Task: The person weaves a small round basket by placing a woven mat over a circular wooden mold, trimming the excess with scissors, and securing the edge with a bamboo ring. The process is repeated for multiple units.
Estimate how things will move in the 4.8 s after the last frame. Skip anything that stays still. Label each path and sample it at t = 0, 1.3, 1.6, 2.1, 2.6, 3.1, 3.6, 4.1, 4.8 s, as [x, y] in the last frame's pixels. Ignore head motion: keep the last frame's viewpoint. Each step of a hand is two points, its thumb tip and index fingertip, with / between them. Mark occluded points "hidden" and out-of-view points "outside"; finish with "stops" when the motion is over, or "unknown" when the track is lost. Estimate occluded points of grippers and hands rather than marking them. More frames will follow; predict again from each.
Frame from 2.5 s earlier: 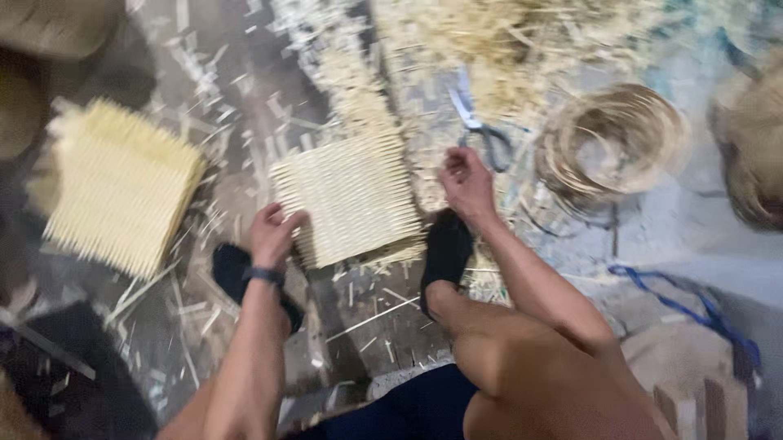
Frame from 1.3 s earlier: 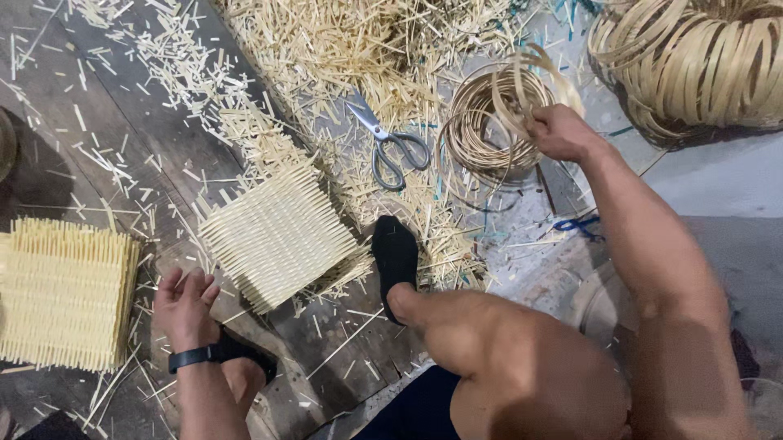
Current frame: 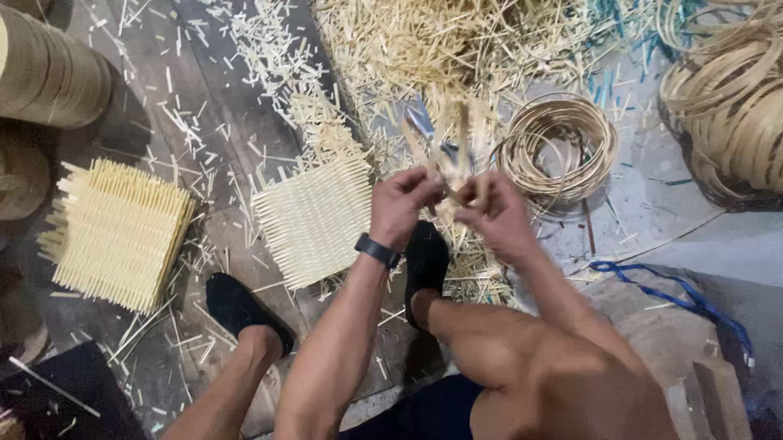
woven bamboo mat: [318, 220] [318, 220] [318, 220] [318, 220] [318, 220] [318, 220] [318, 220] [318, 220] [333, 209]
bamboo ring: [438, 149] [358, 211] [348, 186] [315, 185] [329, 222] [339, 219] [341, 219] [344, 218] [349, 214]
loose thin bamboo rings: [471, 147] [514, 115] stops
left hand: [435, 180]/[435, 174] [283, 189]/[291, 210] [270, 194]/[296, 201] [343, 241]/[319, 233] [251, 205]/[268, 223] [296, 236]/[289, 231] [299, 235]/[292, 230] [303, 237]/[296, 234] [324, 186]/[319, 179]
right hand: [462, 206]/[472, 189] [403, 150]/[410, 168] [395, 142]/[391, 151] [351, 117]/[352, 146] [346, 152]/[365, 170] [374, 196]/[375, 184] [374, 195]/[375, 187] [379, 199]/[382, 192] [345, 272]/[321, 221]

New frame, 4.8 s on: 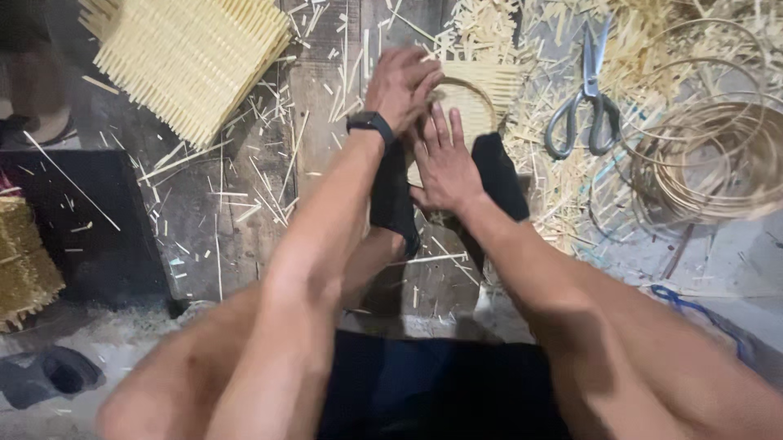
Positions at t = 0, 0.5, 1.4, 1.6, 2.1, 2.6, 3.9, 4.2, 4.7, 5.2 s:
woven bamboo mat: [450, 122] [436, 127] [433, 138] [445, 141] [432, 114] [433, 126] [439, 146] [435, 142] [437, 140] [430, 142]
bamboo ring: [445, 128] [435, 137] [430, 139] [442, 140] stops
large metal scissors: [589, 95] [589, 95] [589, 95] [589, 95] [589, 95] [579, 118] [514, 116] [529, 121] [514, 109] [516, 113]
round wooden mold: hidden hidden hidden hidden [441, 117] [428, 125] [447, 140] [444, 139] [446, 137] [438, 140]
left hand: [438, 81]/[435, 68] [426, 71]/[428, 71] [385, 100]/[383, 101] [408, 95]/[392, 74] [430, 157]/[450, 136] [455, 144]/[422, 94] [461, 179]/[466, 108] [475, 159]/[438, 100] [472, 178]/[468, 108] [443, 193]/[476, 125]
right hand: [413, 194]/[414, 124] [433, 104]/[434, 78] [404, 86]/[422, 88] [492, 49]/[501, 25] [574, 162]/[583, 151] [556, 159]/[562, 148] [532, 142]/[564, 121] [533, 138]/[557, 122] [533, 137]/[563, 122] [533, 126]/[553, 114]

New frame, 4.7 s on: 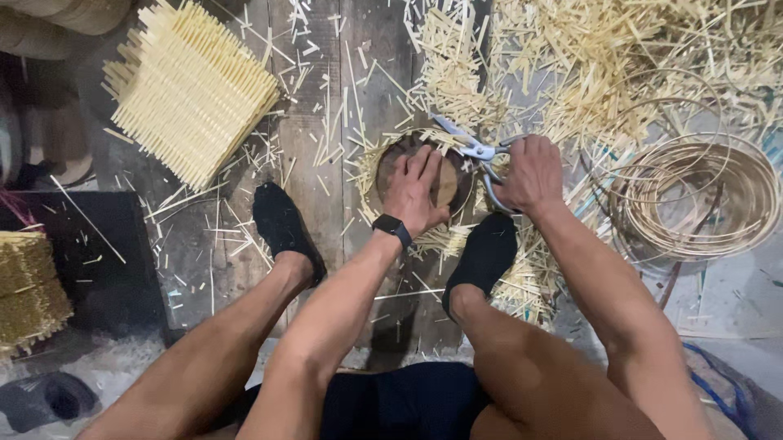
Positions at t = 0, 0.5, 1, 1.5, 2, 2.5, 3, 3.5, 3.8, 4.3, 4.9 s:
bamboo ring: [425, 180] [425, 180] [425, 180] [425, 180] [425, 180] [425, 180] [425, 180] [438, 190] [436, 184] [439, 186] [431, 170]
large metal scissors: [485, 154] [488, 157] [498, 154] [489, 154] [484, 150] [492, 151] [545, 153] stops
round wooden mold: [423, 178] [417, 181] [418, 177] [417, 179] [419, 177] [418, 178] [428, 179] [438, 190] [436, 185] [437, 186] [432, 171]
left hand: [444, 216]/[437, 154] [419, 229]/[446, 168] [435, 218]/[431, 157] [434, 207]/[413, 150] [436, 209]/[425, 152] [429, 214]/[431, 149] [405, 150]/[385, 137] [435, 141]/[433, 136] [398, 150]/[390, 152] [392, 181]/[391, 178] [399, 200]/[400, 194]
right hand: [505, 179]/[532, 166] [505, 169]/[524, 159] [516, 171]/[528, 160] [492, 177]/[529, 152] [501, 170]/[526, 146] [511, 167]/[523, 157] [526, 184]/[545, 166] [479, 170]/[485, 172] [488, 170]/[492, 172] [483, 185]/[485, 187] [473, 187]/[481, 182]

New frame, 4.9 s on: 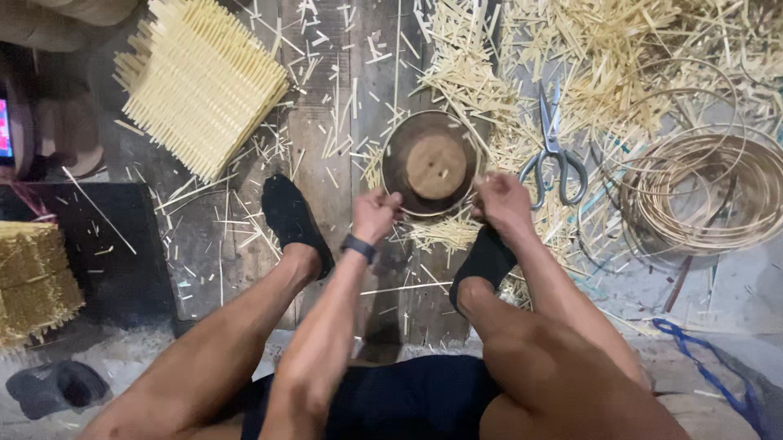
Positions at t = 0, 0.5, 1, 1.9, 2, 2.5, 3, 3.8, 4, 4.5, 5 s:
woven bamboo mat: hidden [420, 185] [387, 123] hidden hidden hidden hidden hidden hidden hidden hidden
woven bamboo mat: [204, 86] [204, 86] [204, 86] [200, 73] [196, 72] [401, 159] [420, 159] [406, 161] stops
bamboo ring: [432, 164] [426, 184] [386, 124] hidden hidden hidden hidden hidden hidden hidden hidden
bamboo ring: hidden hidden hidden hidden hidden hidden hidden [584, 83] [483, 72] [403, 176] [398, 143]
round wooden mold: [433, 165] [439, 187] [478, 191] [415, 158] [415, 158] hidden hidden hidden hidden hidden hidden
left hand: [400, 194]/[401, 188] [414, 157]/[417, 149] [345, 131]/[347, 125] [243, 121]/[218, 99] [231, 115]/[217, 100] [400, 210]/[418, 190] [372, 168]/[366, 163] [392, 124]/[387, 115] [390, 119]/[424, 108] [316, 124]/[327, 165] [334, 143]/[336, 141]
right hand: [474, 180]/[482, 175] [440, 207]/[460, 173] [496, 202]/[487, 177] [460, 185]/[456, 191] [465, 185]/[459, 192] [462, 158]/[464, 157] [466, 167]/[477, 159] [603, 159]/[606, 149] [541, 170]/[533, 155] [480, 93]/[493, 138] [456, 144]/[463, 138]

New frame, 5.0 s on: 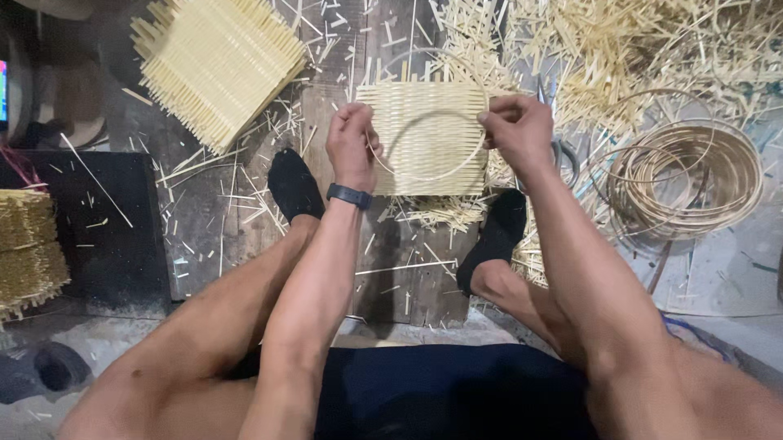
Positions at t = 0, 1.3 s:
bamboo ring: [427, 114] [427, 140]
left hand: [365, 111]/[364, 111] [379, 143]/[373, 138]
right hand: [483, 117]/[488, 111] [475, 138]/[481, 132]

